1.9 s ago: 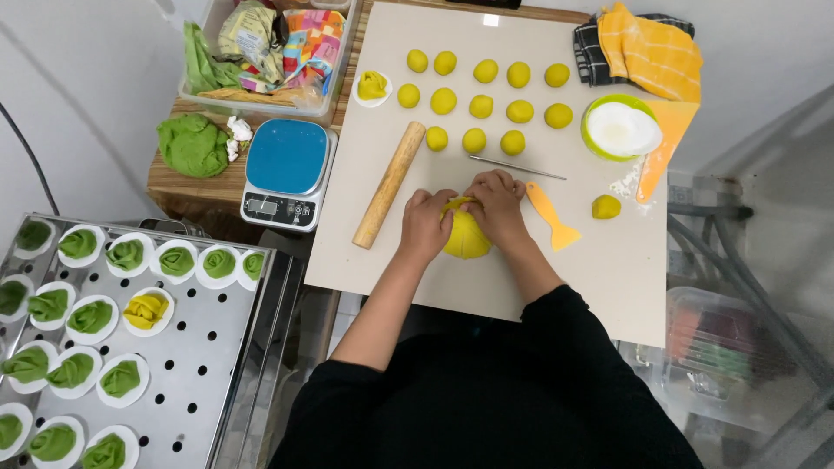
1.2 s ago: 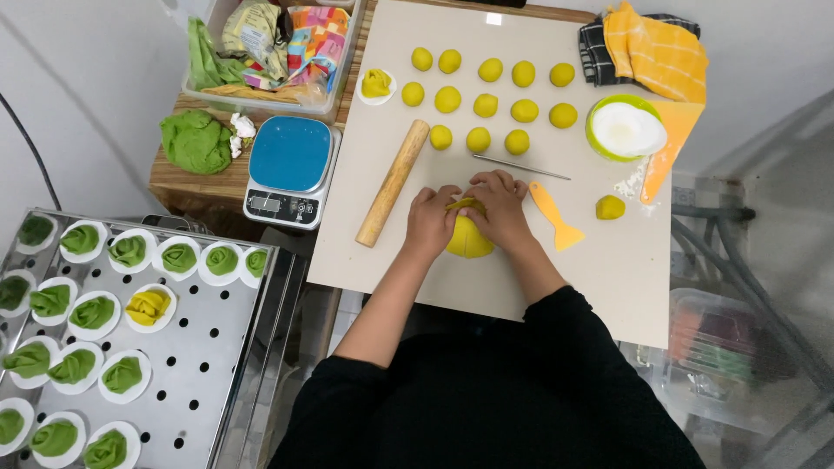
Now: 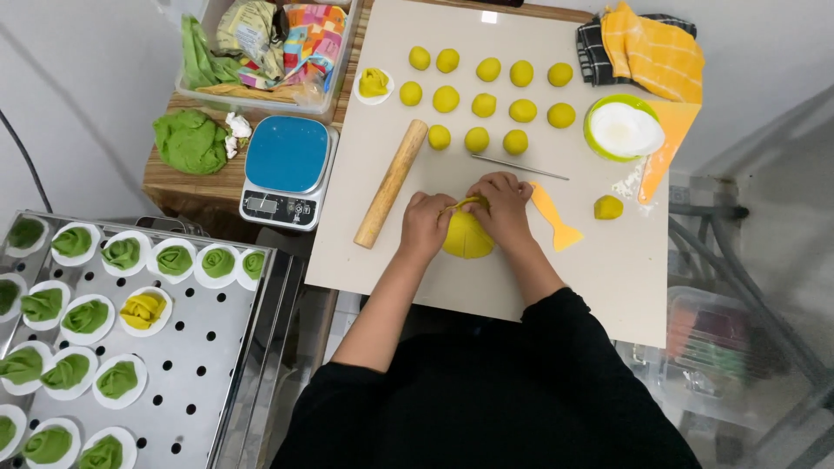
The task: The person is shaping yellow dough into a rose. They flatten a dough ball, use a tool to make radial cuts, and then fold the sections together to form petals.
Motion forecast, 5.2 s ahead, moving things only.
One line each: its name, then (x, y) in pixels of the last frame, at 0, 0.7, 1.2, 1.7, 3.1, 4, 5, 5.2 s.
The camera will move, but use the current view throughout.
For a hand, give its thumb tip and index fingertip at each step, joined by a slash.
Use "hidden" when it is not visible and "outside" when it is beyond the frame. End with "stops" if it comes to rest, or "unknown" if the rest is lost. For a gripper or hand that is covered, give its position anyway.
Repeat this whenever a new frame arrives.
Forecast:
left hand: (450, 207)/(454, 204) (451, 212)/(453, 204) (458, 223)/(456, 204) (475, 238)/(465, 205) (482, 265)/(471, 231) (482, 263)/(461, 225) (484, 259)/(460, 218) (482, 257)/(457, 215)
right hand: (469, 204)/(470, 195) (468, 200)/(467, 200) (466, 202)/(465, 198) (466, 205)/(464, 199) (471, 197)/(471, 199) (472, 202)/(471, 202) (472, 206)/(477, 213) (471, 209)/(478, 215)

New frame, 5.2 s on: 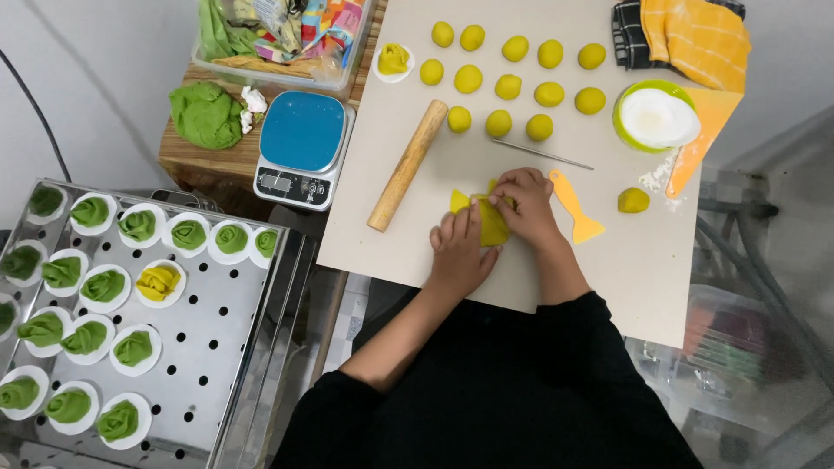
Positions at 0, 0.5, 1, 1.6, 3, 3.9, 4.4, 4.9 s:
left hand: (500, 247)/(476, 202) (498, 245)/(474, 199) (485, 225)/(473, 197) (477, 205)/(480, 201) (482, 214)/(476, 192) stops

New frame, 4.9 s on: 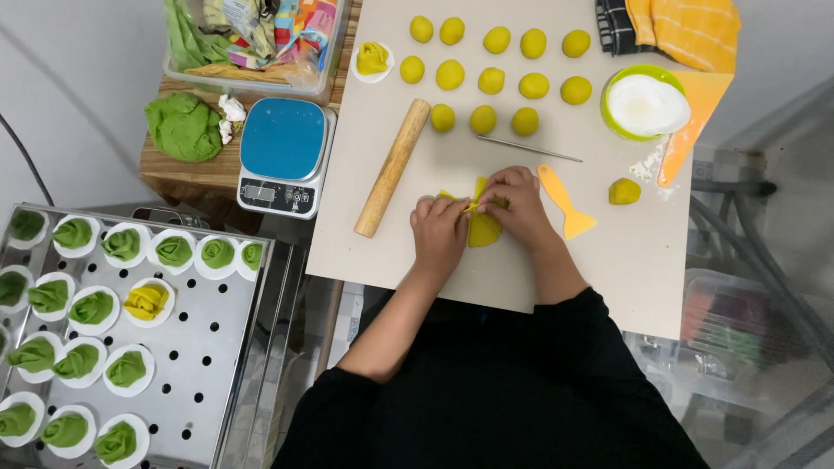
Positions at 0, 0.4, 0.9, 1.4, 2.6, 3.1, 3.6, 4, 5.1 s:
right hand: (477, 207)/(483, 204) (477, 206)/(482, 197) (482, 205)/(483, 185) (484, 201)/(484, 188) (472, 202)/(476, 201) stops

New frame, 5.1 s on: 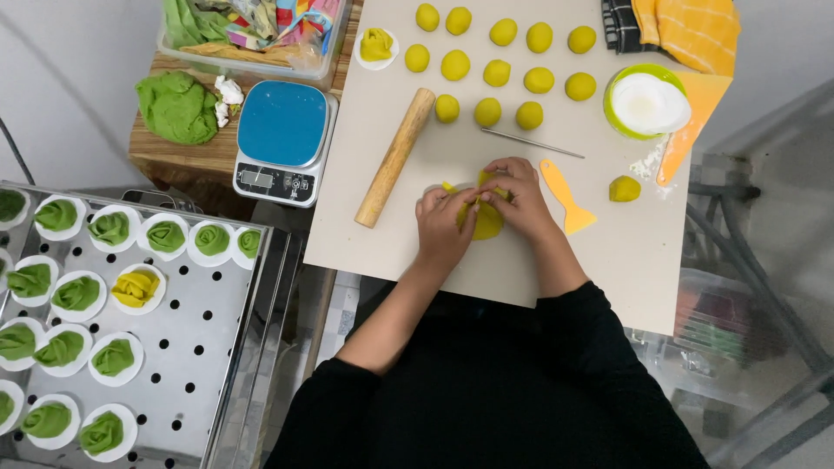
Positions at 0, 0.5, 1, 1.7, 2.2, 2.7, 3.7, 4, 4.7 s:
right hand: (478, 194)/(482, 193) (477, 191)/(482, 193) (479, 190)/(484, 191) (482, 187)/(487, 187) (485, 183)/(490, 185) (489, 179)/(494, 184) (489, 178)/(494, 183) stops

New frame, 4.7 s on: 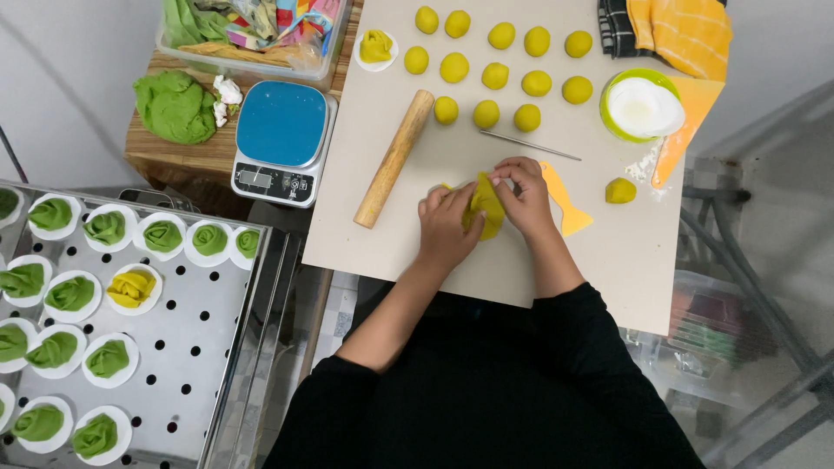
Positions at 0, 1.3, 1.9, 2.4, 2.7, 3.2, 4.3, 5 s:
left hand: (482, 210)/(476, 184) (460, 171)/(463, 164) (468, 178)/(475, 169) (478, 183)/(477, 180) (476, 186)/(478, 181) (474, 183)/(476, 183) (472, 182)/(479, 160) (458, 165)/(466, 152)
right hand: (495, 177)/(493, 179) (499, 175)/(498, 172) (494, 179)/(492, 181) (489, 180)/(492, 177) (488, 185)/(490, 186) (491, 185)/(493, 182) (493, 181)/(494, 170) (519, 163)/(524, 153)

